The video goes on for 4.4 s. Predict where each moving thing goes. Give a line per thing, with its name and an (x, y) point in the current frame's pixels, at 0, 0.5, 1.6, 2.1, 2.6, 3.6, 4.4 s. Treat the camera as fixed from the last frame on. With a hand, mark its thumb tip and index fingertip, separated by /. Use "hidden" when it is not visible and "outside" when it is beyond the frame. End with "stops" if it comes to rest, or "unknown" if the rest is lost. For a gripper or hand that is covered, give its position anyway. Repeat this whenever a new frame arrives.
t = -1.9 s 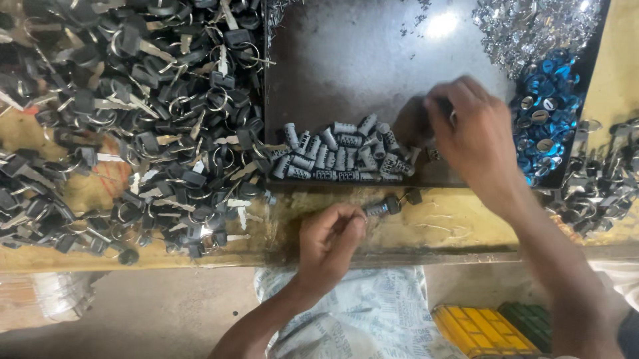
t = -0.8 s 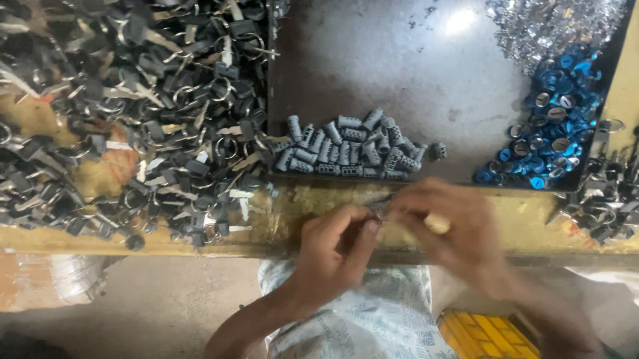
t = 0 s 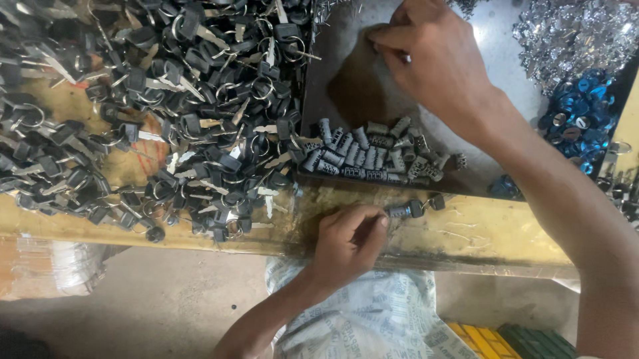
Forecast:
left hand: (383, 222)/(384, 221) (377, 220)/(380, 221) (396, 233)/(408, 232) (397, 233)/(408, 230) (393, 225)/(403, 222) (390, 225)/(398, 224) (398, 230)/(401, 241)

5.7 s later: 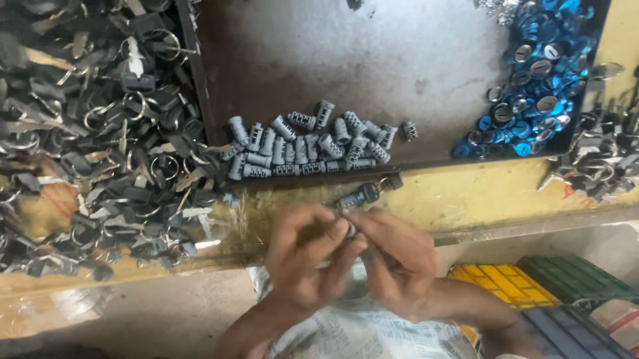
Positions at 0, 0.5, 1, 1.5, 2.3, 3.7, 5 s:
grey slotted lock plug: (349, 228) (346, 215) (347, 212) (382, 226) (358, 238) (347, 223) hidden
blue lock face cap: hidden (491, 84) (454, 89) (385, 223) (363, 236) (348, 221) hidden
left hand: (361, 244)/(346, 227) (347, 217)/(348, 209) (350, 216)/(350, 206) (378, 229)/(378, 221) (363, 240)/(366, 228) (343, 224)/(352, 208) (303, 213)/(328, 229)
right hand: (367, 235)/(354, 210) (502, 87)/(500, 82) (483, 97)/(487, 72) (396, 228)/(397, 219) (390, 236)/(390, 222) (361, 215)/(373, 213) (521, 65)/(501, 72)

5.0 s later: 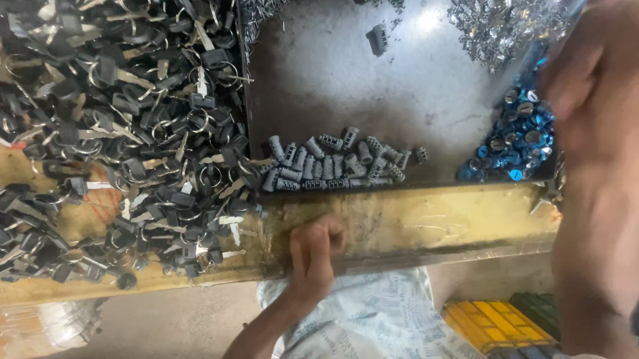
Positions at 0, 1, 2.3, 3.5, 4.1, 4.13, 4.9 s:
left hand: (317, 233)/(337, 252) (351, 214)/(351, 241) (345, 213)/(340, 238) (361, 214)/(363, 215) (378, 225)/(381, 226) (379, 226)/(381, 225) (374, 229)/(375, 227)
right hand: (506, 111)/(491, 116) (517, 49)/(513, 44) (447, 89)/(444, 83) (381, 93)/(385, 93) (395, 219)/(394, 222) (396, 219)/(394, 222) (393, 219)/(389, 220)

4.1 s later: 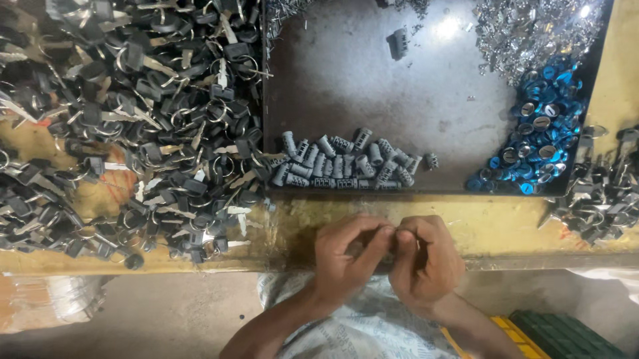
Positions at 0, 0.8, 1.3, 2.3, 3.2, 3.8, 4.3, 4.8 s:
tiny metal shutter piece: (395, 229) (387, 231) hidden hidden (360, 206) (389, 215) (381, 221) (380, 223)
left hand: (386, 229)/(388, 229) (380, 232)/(381, 230) (357, 227)/(363, 232) (350, 214)/(355, 214) (352, 205)/(361, 209) (379, 211)/(387, 208) (370, 216)/(378, 213) (373, 221)/(382, 221)
right hand: (403, 224)/(401, 227) (400, 224)/(396, 224) (381, 209)/(382, 186) (330, 31)/(327, 31) (367, 235)/(367, 222) (389, 224)/(398, 224) (385, 228)/(396, 226) (388, 229)/(398, 227)

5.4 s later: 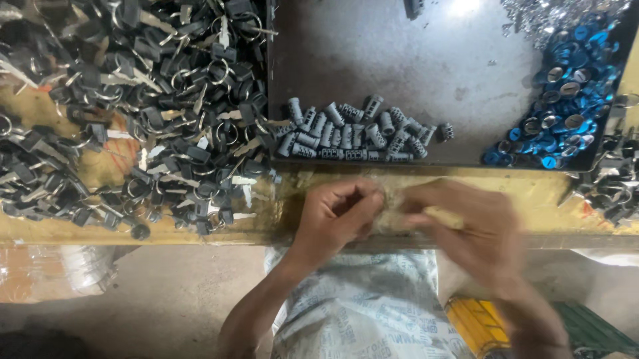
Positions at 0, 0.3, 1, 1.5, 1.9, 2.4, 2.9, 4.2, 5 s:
grey slotted lock plug: (413, 7) (413, 7) (413, 7) (413, 7) hidden hidden hidden (413, 199) (413, 201)
left hand: (375, 200)/(385, 202) (366, 192)/(373, 194) (366, 195)/(374, 190) (368, 191)/(375, 189) (368, 191)/(373, 190) (364, 193)/(370, 197) (370, 186)/(375, 192) (390, 192)/(391, 199) (395, 221)/(383, 201)
right hand: (410, 214)/(413, 191) (508, 174)/(521, 156) (504, 154)/(511, 144) (498, 121)/(503, 115) (501, 116)/(507, 113) (501, 99)/(508, 100) unknown

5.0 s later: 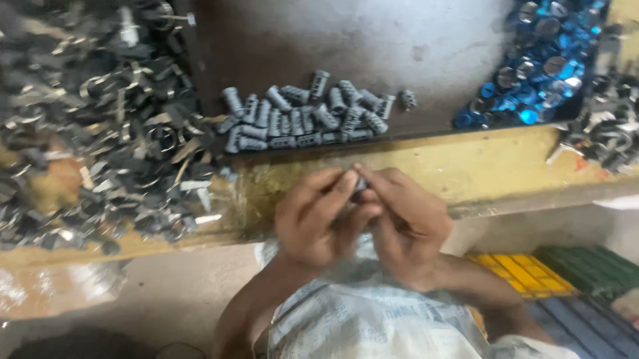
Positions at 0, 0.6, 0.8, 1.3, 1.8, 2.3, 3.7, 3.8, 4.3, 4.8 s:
grey slotted lock plug: (358, 184) (356, 181) (361, 178) (361, 174) (359, 175) (354, 174) hidden hidden (341, 181) (360, 188)
blue lock face cap: hidden hidden (437, 62) (430, 57) (421, 55) hidden (446, 83) stops
blue lock face cap: hidden hidden hidden hidden hidden hidden hidden hidden (340, 177) (358, 185)
black-headed keys on ring: hidden hidden hidden hidden hidden hidden outside outside outside (481, 138)
left hand: (364, 200)/(349, 181) (355, 180)/(358, 177) (364, 180)/(363, 173) (367, 175)/(366, 169) (359, 174)/(358, 166) (356, 172)/(355, 165) (370, 196)/(374, 185) (383, 190)/(390, 181) (342, 180)/(343, 168) (362, 188)/(361, 176)
right hand: (372, 192)/(363, 166) (505, 80)/(499, 70) (451, 59)/(456, 56) (449, 63)/(431, 54) (437, 62)/(422, 43) (433, 70)/(420, 49) (369, 201)/(393, 190) (389, 196)/(399, 188) outside (472, 141)/(472, 128)

